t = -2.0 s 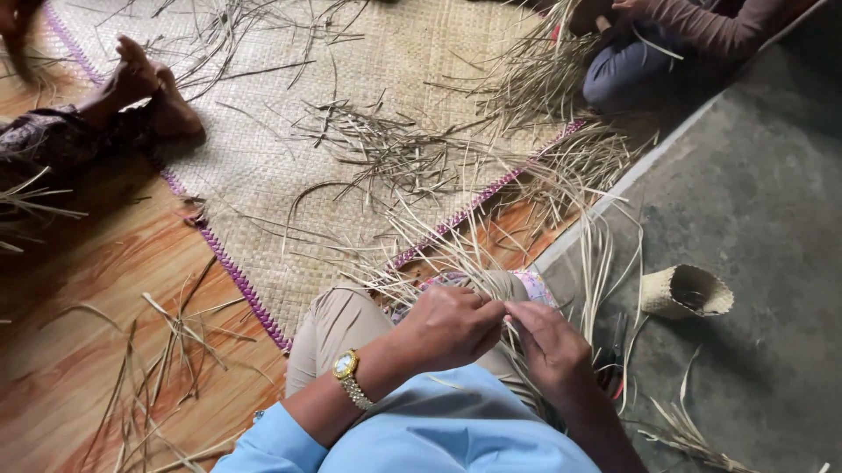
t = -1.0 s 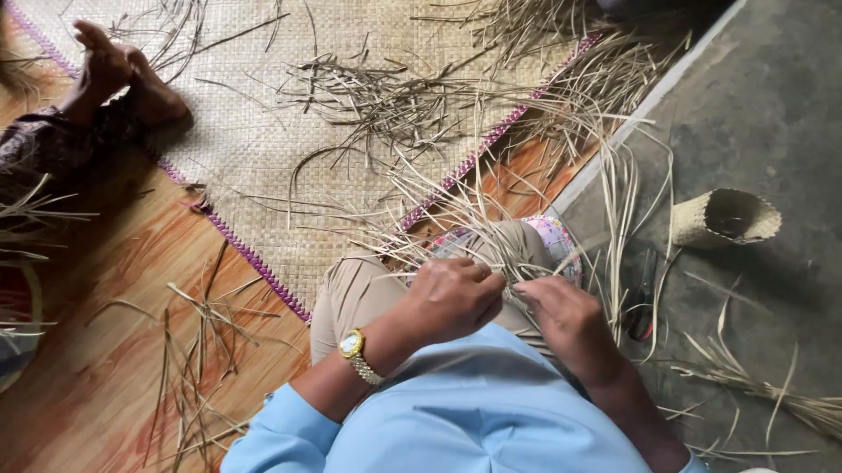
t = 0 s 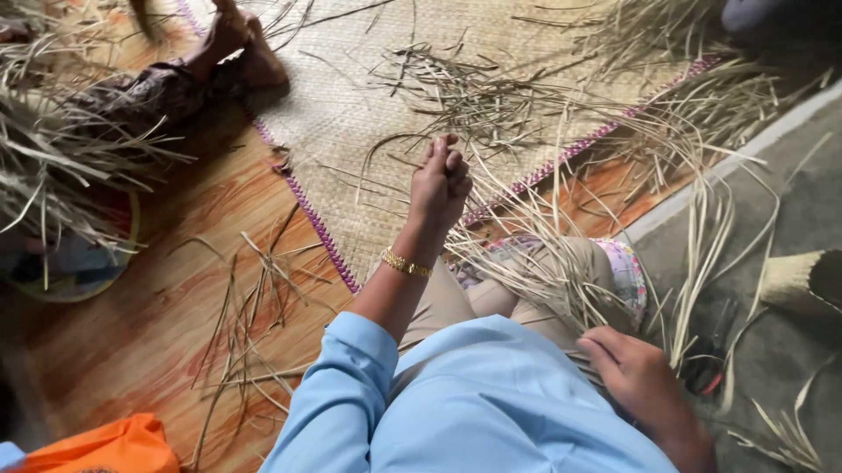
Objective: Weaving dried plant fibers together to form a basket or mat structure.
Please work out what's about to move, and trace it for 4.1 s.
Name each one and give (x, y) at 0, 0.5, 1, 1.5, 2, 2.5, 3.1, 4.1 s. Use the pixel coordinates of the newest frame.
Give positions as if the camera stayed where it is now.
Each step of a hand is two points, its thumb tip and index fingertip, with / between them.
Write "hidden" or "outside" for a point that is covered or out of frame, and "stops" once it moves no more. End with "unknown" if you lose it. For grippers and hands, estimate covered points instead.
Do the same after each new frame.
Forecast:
single dried fiber strip: (526, 247) (525, 244) (532, 242) (597, 302) (678, 286) (616, 295) (490, 239) (519, 247)
left hand: (437, 140)/(452, 137) (378, 132)/(392, 129) (359, 133)/(380, 133) (588, 307)/(609, 286) (490, 226)/(490, 229) (618, 296)/(615, 295) (353, 170)/(360, 177) (409, 211)/(422, 186)
right hand: (588, 353)/(587, 342) (646, 353)/(643, 338) (682, 355)/(680, 338) (602, 310)/(592, 300) outside (610, 298)/(597, 311) (634, 320)/(626, 308) (632, 295)/(633, 286)

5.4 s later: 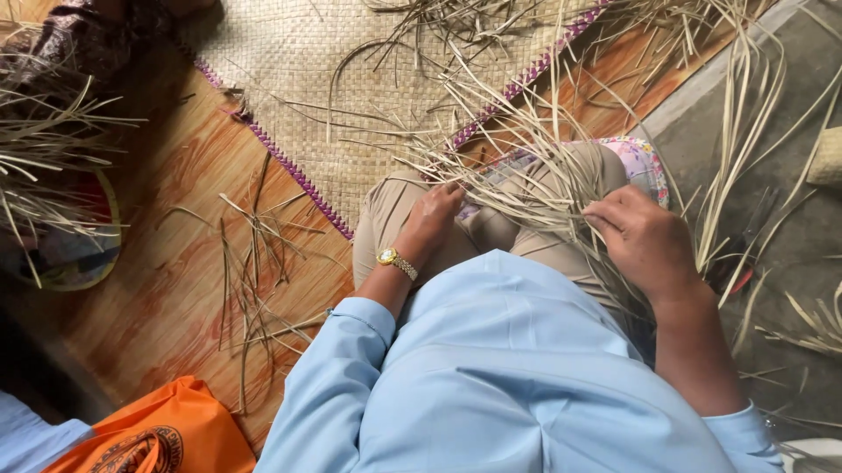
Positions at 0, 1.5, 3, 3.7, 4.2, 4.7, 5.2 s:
partly woven bunch of dried fibers: (559, 204) (578, 225) (573, 222) (569, 220) (567, 222) (572, 221) (574, 211)
left hand: (460, 204)/(463, 198) (556, 223)/(555, 218) (549, 225)/(549, 221) (552, 226)/(550, 223) (551, 229)/(554, 224) (559, 225)/(560, 222) (555, 215)/(558, 212)
right hand: (595, 218)/(589, 211) (592, 261)/(585, 255) (617, 242)/(582, 233) (603, 237)/(569, 230) (597, 236)/(565, 228) (573, 241)/(576, 227) (590, 218)/(598, 208)

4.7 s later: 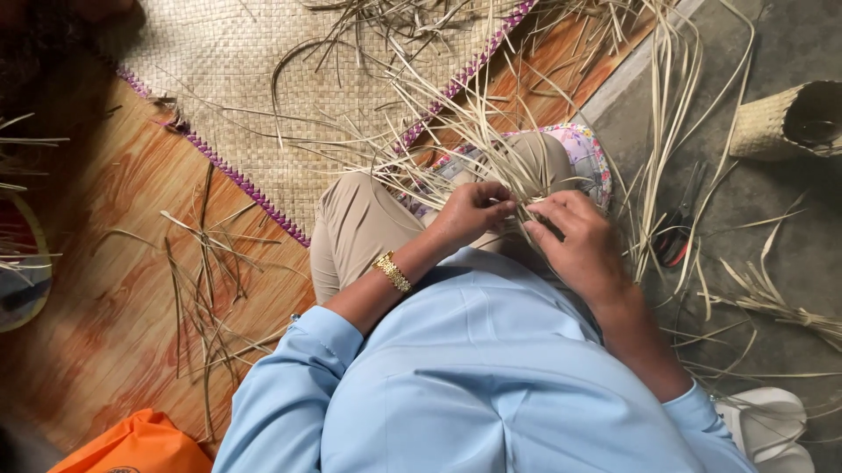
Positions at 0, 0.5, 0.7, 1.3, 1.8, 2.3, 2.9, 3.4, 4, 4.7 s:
partly woven bunch of dried fibers: (524, 204) (524, 194) (522, 191) (521, 191) (523, 203) (520, 201) (512, 194) (512, 190) (519, 195) (520, 197)
right hand: (527, 223)/(527, 209) (540, 199)/(545, 189) (535, 199)/(536, 192) (543, 221)/(520, 188) (525, 228)/(531, 219) (519, 221)/(525, 223) (518, 203)/(519, 195) (514, 196)/(517, 186) (536, 203)/(542, 198) (529, 224)/(539, 223)

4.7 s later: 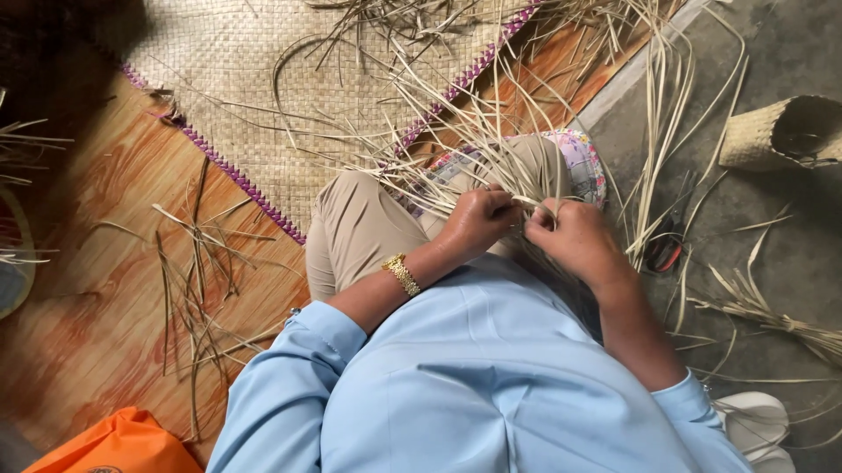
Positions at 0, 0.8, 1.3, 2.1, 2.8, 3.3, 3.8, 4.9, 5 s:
partly woven bunch of dried fibers: (522, 201) (519, 199) (525, 197) (517, 203) (522, 202) (535, 201) (537, 205) (550, 231) (553, 238)
left hand: (521, 217)/(515, 214) (516, 214)/(508, 219) (521, 209)/(504, 227) (516, 221)/(516, 212) (527, 208)/(520, 210) (536, 202)/(522, 211) (533, 199)/(520, 209) (549, 263)/(568, 218) (554, 275)/(584, 214)
right hand: (530, 228)/(540, 227) (530, 210)/(532, 218) (537, 217)/(548, 215) (521, 258)/(526, 256) (537, 237)/(538, 231) (559, 241)/(568, 233) unknown

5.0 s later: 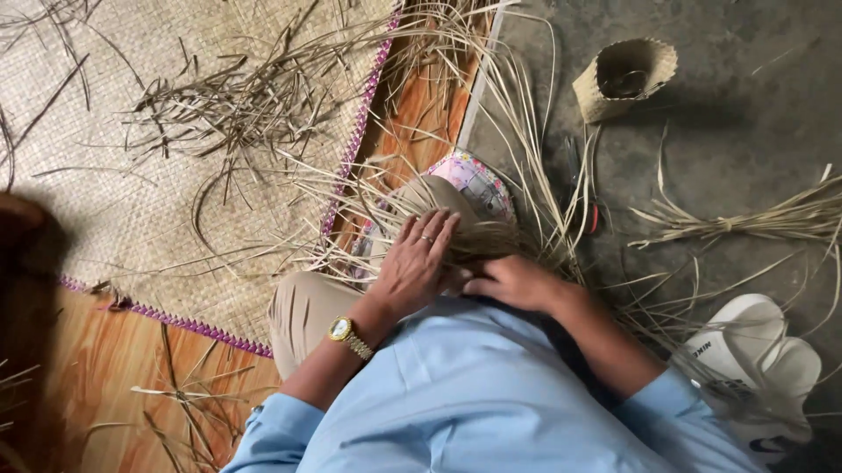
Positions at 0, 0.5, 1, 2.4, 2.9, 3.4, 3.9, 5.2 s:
partly woven bunch of dried fibers: (467, 236) (474, 252) (459, 250) (426, 244) stops
single dried fiber strip: hidden hidden (518, 139) (510, 142) (515, 176) (502, 208) (438, 180) (341, 268)
left hand: (468, 274)/(458, 213) (473, 276)/(462, 235) (452, 259)/(452, 232) (454, 201)/(463, 191) (459, 214)/(466, 202) (493, 215)/(492, 208) (330, 195)/(334, 168) (206, 244)/(216, 235)
right hand: (471, 281)/(478, 280) (534, 211)/(533, 212) (513, 170)/(515, 170) (508, 154)/(512, 146) (499, 174)/(507, 172) (493, 221)/(497, 219) (527, 196)/(531, 192) (436, 305)/(434, 302)

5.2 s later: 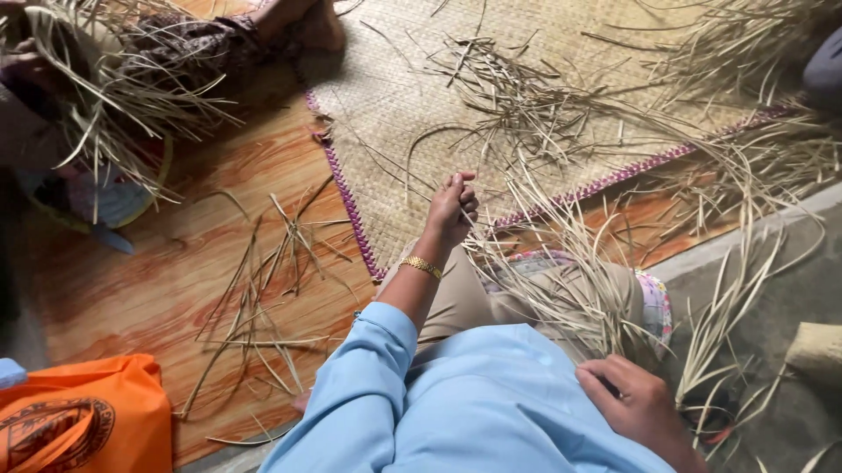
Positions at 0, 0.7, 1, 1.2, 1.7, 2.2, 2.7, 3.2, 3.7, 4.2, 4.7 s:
partly woven bunch of dried fibers: (599, 313) (599, 313) (599, 313) (599, 313) (599, 313) (599, 313) (599, 313) (599, 313) (599, 311) (583, 317) (575, 318)
single dried fiber strip: (533, 282) (528, 268) (592, 306) (623, 304) (637, 315) (590, 334) (550, 286) (609, 323) (648, 321) hidden hidden
left hand: (458, 174)/(469, 176) (428, 182)/(410, 162) (568, 289)/(590, 266) (592, 301)/(599, 299) (612, 305)/(614, 304) (579, 329)/(581, 328) (464, 214)/(465, 219) (590, 319)/(596, 319) (592, 315)/(590, 319) (586, 313)/(578, 310) (574, 321)/(573, 314)
right hand: (585, 381)/(582, 377) (647, 384)/(638, 352) (599, 322)/(609, 301) (638, 315)/(650, 304) (670, 331)/(662, 321) (587, 338)/(588, 336) (639, 367)/(636, 362) (631, 336)/(632, 330) (610, 319)/(613, 307) (596, 318)/(601, 317) (591, 323)/(592, 317)

